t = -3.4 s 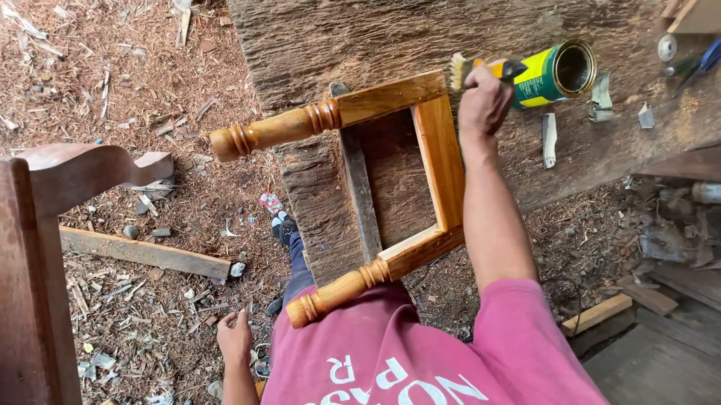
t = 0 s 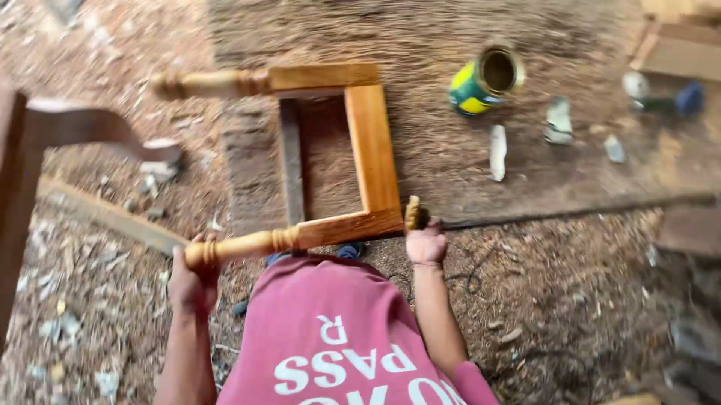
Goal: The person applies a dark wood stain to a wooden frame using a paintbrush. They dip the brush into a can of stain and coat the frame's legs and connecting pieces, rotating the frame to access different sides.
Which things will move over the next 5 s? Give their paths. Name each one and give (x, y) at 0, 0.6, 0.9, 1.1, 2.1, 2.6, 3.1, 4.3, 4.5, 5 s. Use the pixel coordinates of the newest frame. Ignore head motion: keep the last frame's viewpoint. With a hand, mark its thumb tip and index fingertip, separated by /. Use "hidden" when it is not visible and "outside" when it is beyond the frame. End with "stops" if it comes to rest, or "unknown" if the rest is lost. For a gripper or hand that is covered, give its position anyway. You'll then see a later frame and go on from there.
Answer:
wooden frame with turned legs: (372, 152) (384, 144) (401, 129) (401, 103) (353, 17) (362, 81) (313, 96) (271, 100) (263, 97) (265, 97)
yellow-handled paintbrush: (417, 216) (451, 216) (504, 213) (551, 161) outside (562, 43) (422, 194) hidden hidden hidden
left hand: (175, 247)/(202, 233) (142, 259)/(168, 232) (150, 245)/(154, 201) (132, 198)/(154, 163) outside/(75, 56) outside/(61, 38) outside/(15, 63) (49, 101)/(16, 91) (34, 98)/(2, 88) (42, 99)/(7, 89)
right hand: (440, 228)/(431, 222) (481, 236)/(465, 220) (524, 226)/(514, 210) (555, 185)/(549, 149) outside (583, 114)/(558, 32) (433, 197)/(429, 195) (362, 148)/(360, 126) (356, 153)/(353, 138) (352, 166)/(346, 170)

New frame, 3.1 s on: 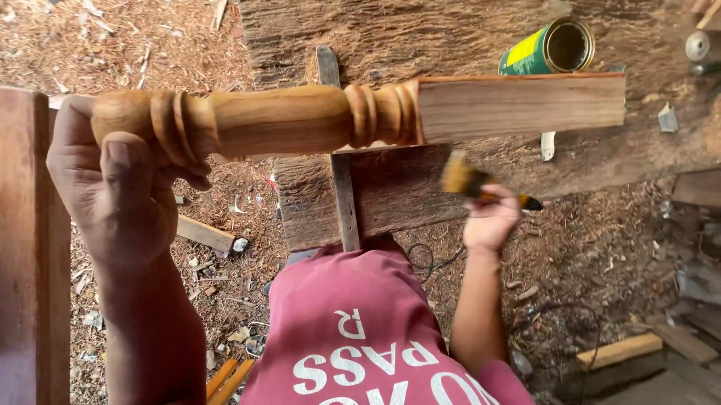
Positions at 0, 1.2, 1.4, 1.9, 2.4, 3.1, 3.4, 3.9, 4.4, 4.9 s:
wooden frame with turned legs: (411, 113) (372, 129) (365, 128) (367, 127) (368, 121) (365, 122) (371, 117) (390, 116) (397, 112) (383, 115)
yellow-handled paintbrush: (487, 188) hidden hidden hidden (412, 151) (382, 151) (363, 152) (376, 153) (364, 153) (428, 148)
left hand: (116, 144)/(133, 131) (175, 171)/(124, 155) (161, 172)/(112, 155) (168, 170)/(117, 154) (161, 167)/(122, 151) (146, 160)/(103, 144) (144, 157)/(111, 139) (184, 151)/(169, 127) (191, 147)/(177, 125) (178, 156)/(166, 130)
right hand: (500, 191)/(495, 189) (419, 140)/(418, 117) (413, 146)/(411, 130) (408, 160)/(403, 164) (406, 164)/(397, 167) (382, 166)/(368, 156) (361, 163)/(350, 167) (365, 156)/(354, 162) (360, 158)/(351, 164) (421, 156)/(410, 158)

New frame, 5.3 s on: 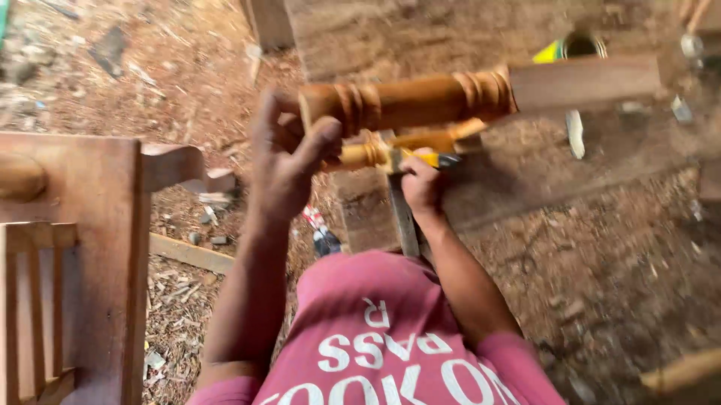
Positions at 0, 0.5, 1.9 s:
wooden frame with turned legs: (473, 99) (480, 101) (432, 117)
yellow-handled paintbrush: (419, 161) (442, 168) (607, 39)
left hand: (336, 125)/(308, 122) (345, 123)/(325, 115) (585, 180)/(562, 166)
right hand: (413, 168)/(403, 171) (435, 178)/(426, 177) (611, 47)/(597, 49)

